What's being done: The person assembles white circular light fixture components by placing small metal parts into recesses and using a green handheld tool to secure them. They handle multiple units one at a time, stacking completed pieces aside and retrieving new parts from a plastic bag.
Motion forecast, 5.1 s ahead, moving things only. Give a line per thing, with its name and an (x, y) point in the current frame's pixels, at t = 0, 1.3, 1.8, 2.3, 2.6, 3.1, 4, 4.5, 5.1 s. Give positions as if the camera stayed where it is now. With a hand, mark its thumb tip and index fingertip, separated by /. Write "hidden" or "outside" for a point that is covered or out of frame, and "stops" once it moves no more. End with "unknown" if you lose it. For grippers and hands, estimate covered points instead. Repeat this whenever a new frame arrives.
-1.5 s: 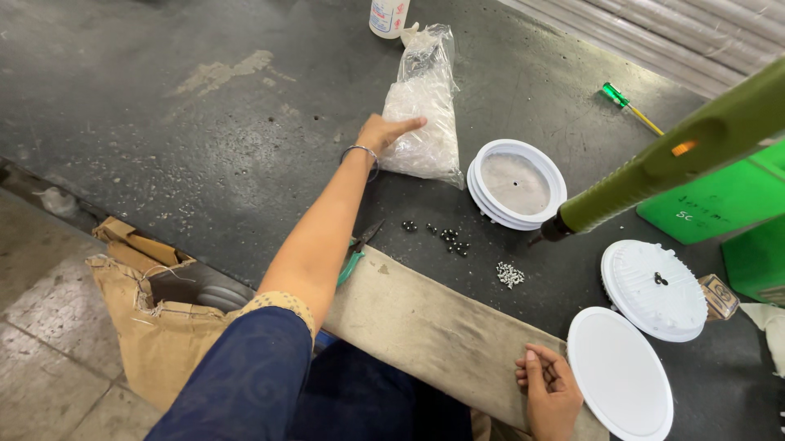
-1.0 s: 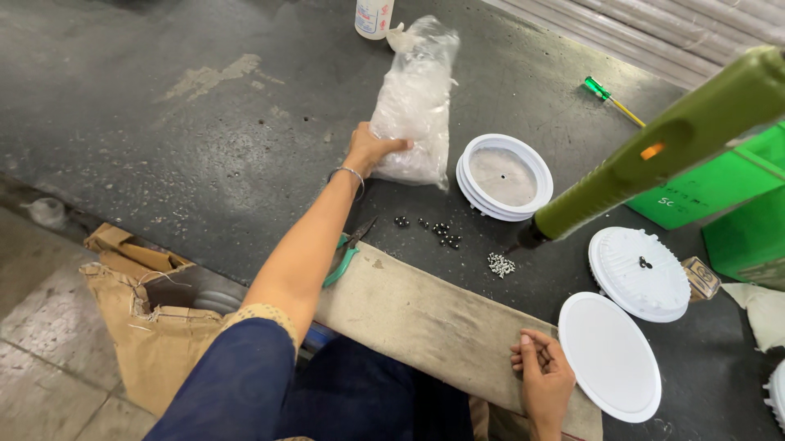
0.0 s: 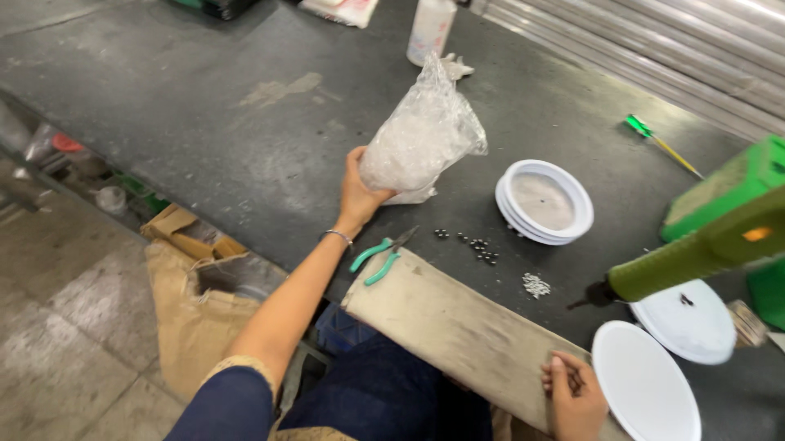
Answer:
clear plastic bag of white parts: (420, 137) hidden hidden (462, 312) outside outside hidden hidden hidden
right hand: (557, 362)/(555, 356) (554, 362)/(553, 357) (559, 363)/(560, 356) outside outside outside outside outside (644, 402)/(653, 400)

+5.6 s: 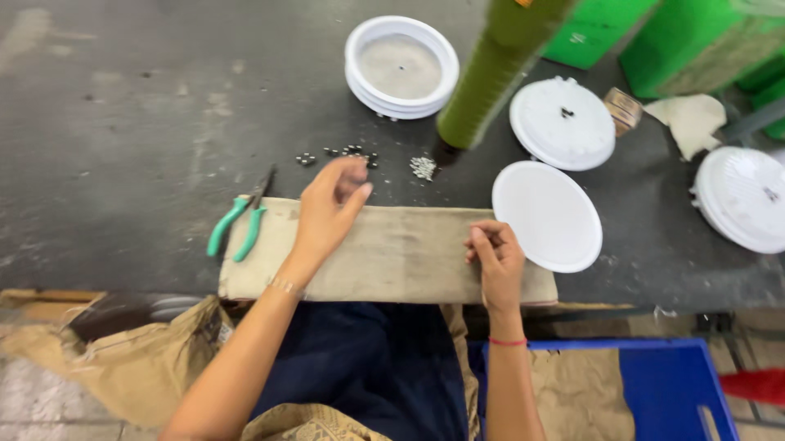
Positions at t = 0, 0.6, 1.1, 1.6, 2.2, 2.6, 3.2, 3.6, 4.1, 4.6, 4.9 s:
white round fixture with smooth face: (547, 216) (542, 215) (522, 207) (510, 205) (510, 205) (510, 205) (506, 205) (544, 142) stops
white ribbed round fixture with black clips: (562, 124) (562, 124) (562, 124) (561, 122) (635, 180) (653, 199) stops
white round housing with centre hole: (401, 65) (401, 65) (401, 65) (401, 65) (401, 65) (401, 65) (401, 65) (401, 65) (401, 65) (396, 64) (402, 40)
left hand: (366, 189)/(361, 163) (407, 224)/(406, 204) (407, 227)/(410, 213) (408, 223)/(411, 214) (409, 221)/(410, 215) (407, 223)/(410, 216) (403, 224)/(406, 217) (402, 223)/(404, 216) (393, 150)/(378, 105) (397, 105)/(395, 94) (374, 57)/(372, 42)
right hand: (476, 231)/(474, 228) (598, 242)/(604, 241) (567, 238)/(572, 236) (598, 154)/(588, 159) (681, 212)/(675, 214) (715, 230)/(712, 234) (568, 207)/(561, 219) (581, 172)/(576, 174) (502, 202)/(502, 197) stops

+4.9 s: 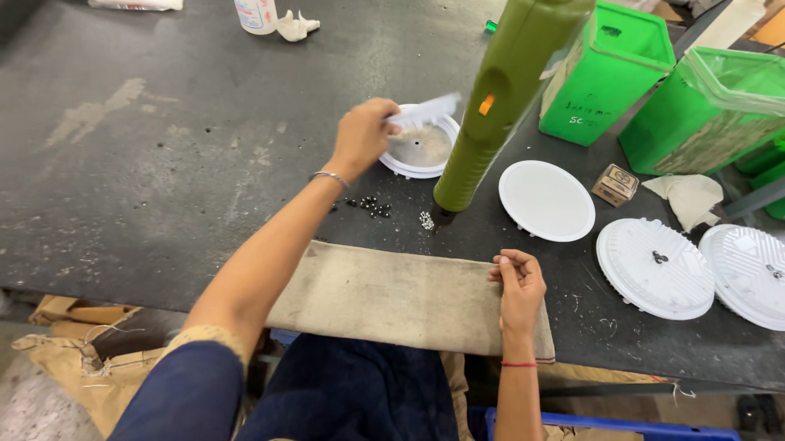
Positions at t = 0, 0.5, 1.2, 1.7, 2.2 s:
white round housing with centre hole: (421, 114) (357, 241) (383, 295) (384, 288) (381, 285)
green electric screwdriver: (505, 98) (505, 98) (505, 98) (505, 98) (488, 178)
left hand: (394, 127)/(393, 115) (297, 240)/(313, 239) (371, 346)/(351, 275) (395, 351)/(377, 276) (392, 353)/(349, 260)
right hand: (504, 258)/(504, 252) (500, 259)/(502, 253) (499, 259)/(500, 255) (501, 228)/(514, 200) (407, 178)/(413, 195)

